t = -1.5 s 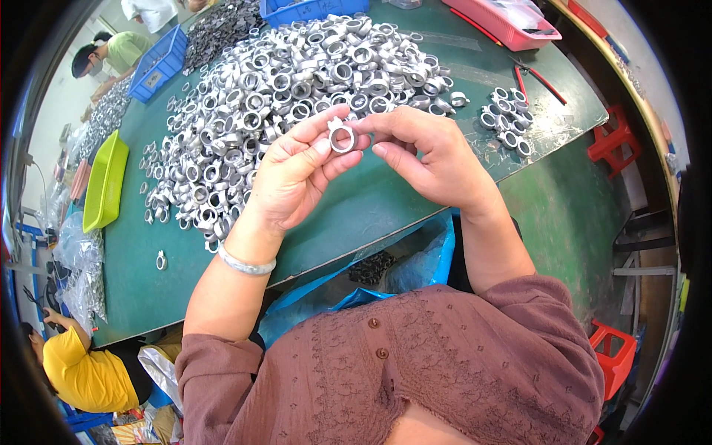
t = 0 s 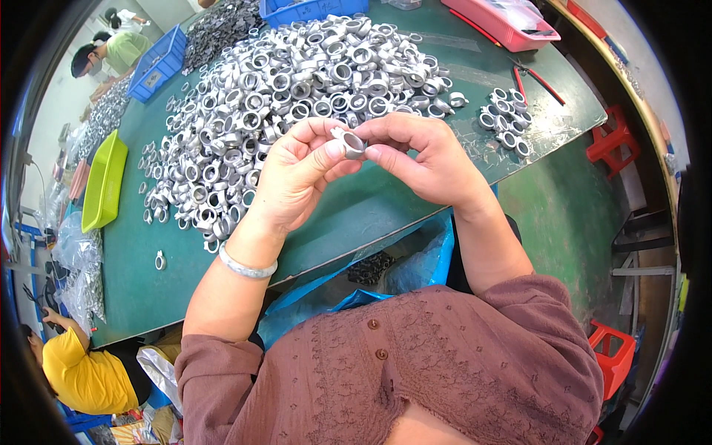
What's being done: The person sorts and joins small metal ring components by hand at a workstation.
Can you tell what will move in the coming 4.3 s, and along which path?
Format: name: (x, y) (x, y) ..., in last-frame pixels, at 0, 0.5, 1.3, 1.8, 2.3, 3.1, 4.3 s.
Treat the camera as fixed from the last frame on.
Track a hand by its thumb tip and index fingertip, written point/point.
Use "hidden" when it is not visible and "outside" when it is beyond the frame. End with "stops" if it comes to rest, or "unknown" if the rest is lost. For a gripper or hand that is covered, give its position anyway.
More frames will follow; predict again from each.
silver metal ring with tab: (352, 142) (348, 143) (342, 138) (338, 134) (340, 136) (353, 133) (350, 135)
left hand: (337, 141)/(342, 129) (327, 134)/(344, 129) (319, 130)/(344, 120) (315, 127)/(340, 114) (320, 129)/(339, 114) (341, 142)/(345, 114) (352, 152)/(338, 129)
right hand: (372, 151)/(361, 136) (368, 154)/(358, 138) (363, 153)/(354, 132) (358, 151)/(351, 129) (358, 155)/(352, 128) (368, 142)/(357, 120) (372, 144)/(351, 122)

